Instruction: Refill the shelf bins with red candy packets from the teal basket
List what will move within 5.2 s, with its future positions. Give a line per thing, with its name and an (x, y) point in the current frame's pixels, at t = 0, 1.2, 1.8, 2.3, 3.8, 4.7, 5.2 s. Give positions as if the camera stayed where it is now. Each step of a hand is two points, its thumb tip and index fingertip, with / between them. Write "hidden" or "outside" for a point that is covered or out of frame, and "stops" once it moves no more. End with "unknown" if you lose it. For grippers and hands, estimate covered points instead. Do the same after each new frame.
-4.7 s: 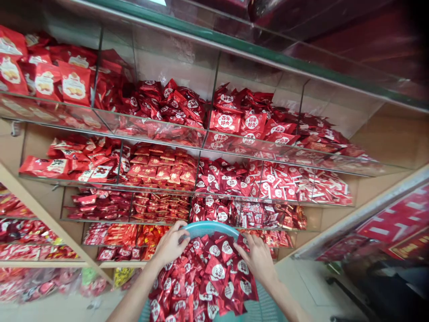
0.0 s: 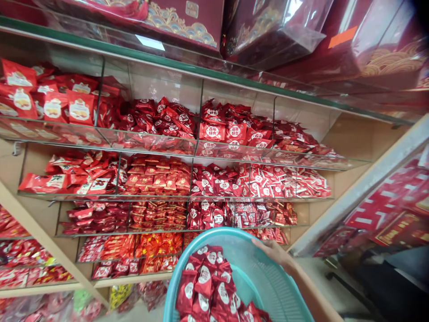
teal plastic basket: (231, 291) (240, 280) (254, 279) (247, 274) (250, 265) (252, 265) (249, 268)
bunch of red and white candy packets: hidden hidden hidden hidden (258, 176) (277, 176) (279, 199)
right hand: (254, 240)/(253, 253) (249, 231)/(252, 243) (253, 229)/(258, 241) (252, 227)/(257, 238) (250, 176)/(256, 173) (279, 170)/(278, 170) (283, 193)/(277, 188)

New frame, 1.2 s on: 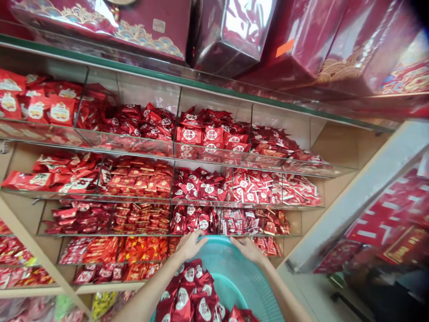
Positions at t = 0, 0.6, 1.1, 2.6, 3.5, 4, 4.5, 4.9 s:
teal plastic basket: (218, 291) (234, 290) (228, 284) (232, 275) (234, 275) (230, 278) (233, 278) (233, 278)
bunch of red and white candy packets: hidden hidden hidden (244, 181) (259, 181) (260, 205) (263, 214) (264, 201)
left hand: (207, 238)/(205, 237) (217, 241)/(213, 235) (216, 237)/(213, 235) (213, 240)/(212, 234) stops
right hand: (232, 239)/(236, 251) (237, 236)/(244, 249) (237, 235)/(242, 246) (235, 181)/(242, 178) (261, 176)/(260, 176) (264, 199)/(258, 194) (264, 208)/(261, 199) (260, 196)/(258, 184)

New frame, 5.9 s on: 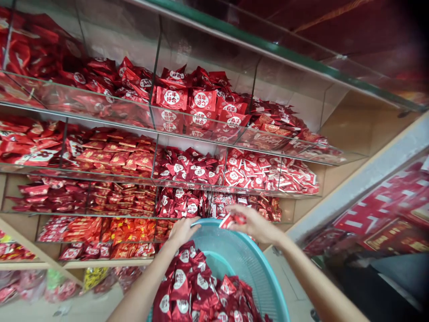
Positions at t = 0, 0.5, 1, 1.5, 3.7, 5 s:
teal plastic basket: (216, 282) (213, 283) (214, 281) (215, 280) (214, 279) (216, 261)
bunch of red and white candy packets: (232, 220) (218, 263) (215, 259) (213, 254) (217, 255) (218, 257)
right hand: (233, 227)/(225, 210) (220, 274)/(214, 255) (216, 271)/(211, 247) (213, 263)/(211, 247) (219, 254)/(212, 243) (239, 181)/(229, 171)

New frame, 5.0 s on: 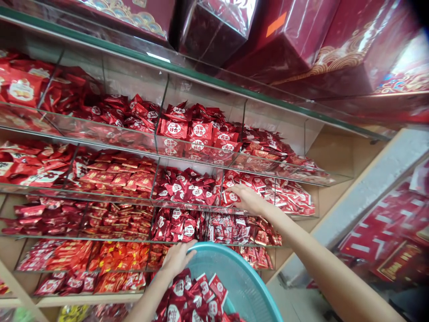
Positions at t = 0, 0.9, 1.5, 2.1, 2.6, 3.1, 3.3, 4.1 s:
teal plastic basket: (214, 293) (216, 295) (215, 296) (216, 297) (215, 298) (215, 306) (215, 311) (212, 320)
bunch of red and white candy packets: hidden hidden hidden (245, 186) (244, 186) (243, 190) (243, 205) (230, 300)
right hand: (236, 202)/(226, 191) (234, 205)/(229, 193) (239, 188)/(242, 182) (241, 190)/(249, 186) (240, 191)/(248, 185) (237, 194)/(243, 188) (236, 215)/(237, 204) (236, 308)/(226, 292)

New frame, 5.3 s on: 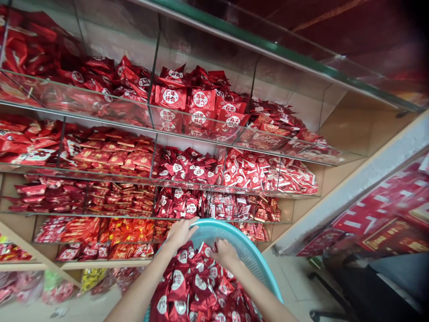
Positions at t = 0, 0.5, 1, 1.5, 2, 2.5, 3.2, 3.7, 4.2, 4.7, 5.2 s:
teal plastic basket: (213, 282) (214, 274) (216, 269) (216, 264) (216, 262) (215, 259) (215, 258) (216, 260) (217, 263) (217, 264) (217, 269)
bunch of red and white candy packets: hidden hidden hidden hidden hidden hidden (253, 160) (246, 171) (244, 172) (245, 172) (253, 170)
right hand: (213, 253)/(216, 246) (217, 233)/(226, 230) (252, 176)/(258, 174) (252, 178)/(256, 175) (253, 168)/(260, 166) (248, 154)/(254, 157) (251, 162)/(254, 159) (241, 175)/(247, 170) (237, 174)/(247, 168) (239, 174)/(248, 170) (247, 168)/(254, 167)

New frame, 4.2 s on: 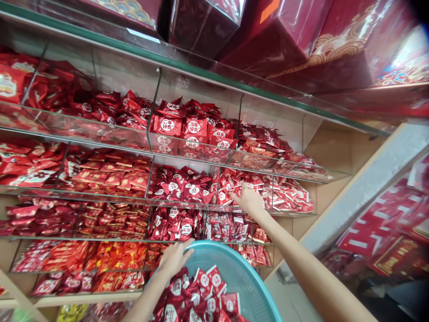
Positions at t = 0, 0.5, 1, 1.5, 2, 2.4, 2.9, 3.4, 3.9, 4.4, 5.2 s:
teal plastic basket: (213, 293) (214, 295) (213, 301) (213, 310) (212, 310) (211, 312) (210, 314) (210, 315) (210, 302) (213, 293) (211, 295)
bunch of red and white candy packets: (238, 191) (239, 191) (246, 189) (239, 223) (205, 268) (204, 268) (210, 272) (208, 275) stops
right hand: (232, 192)/(242, 187) (234, 193)/(243, 188) (242, 187)/(248, 186) (231, 225)/(232, 214) (205, 278)/(205, 259) (203, 277)/(203, 258) (217, 284)/(216, 260) (223, 284)/(221, 266) (223, 267)/(227, 255) (227, 192)/(233, 191) (234, 192)/(235, 191)

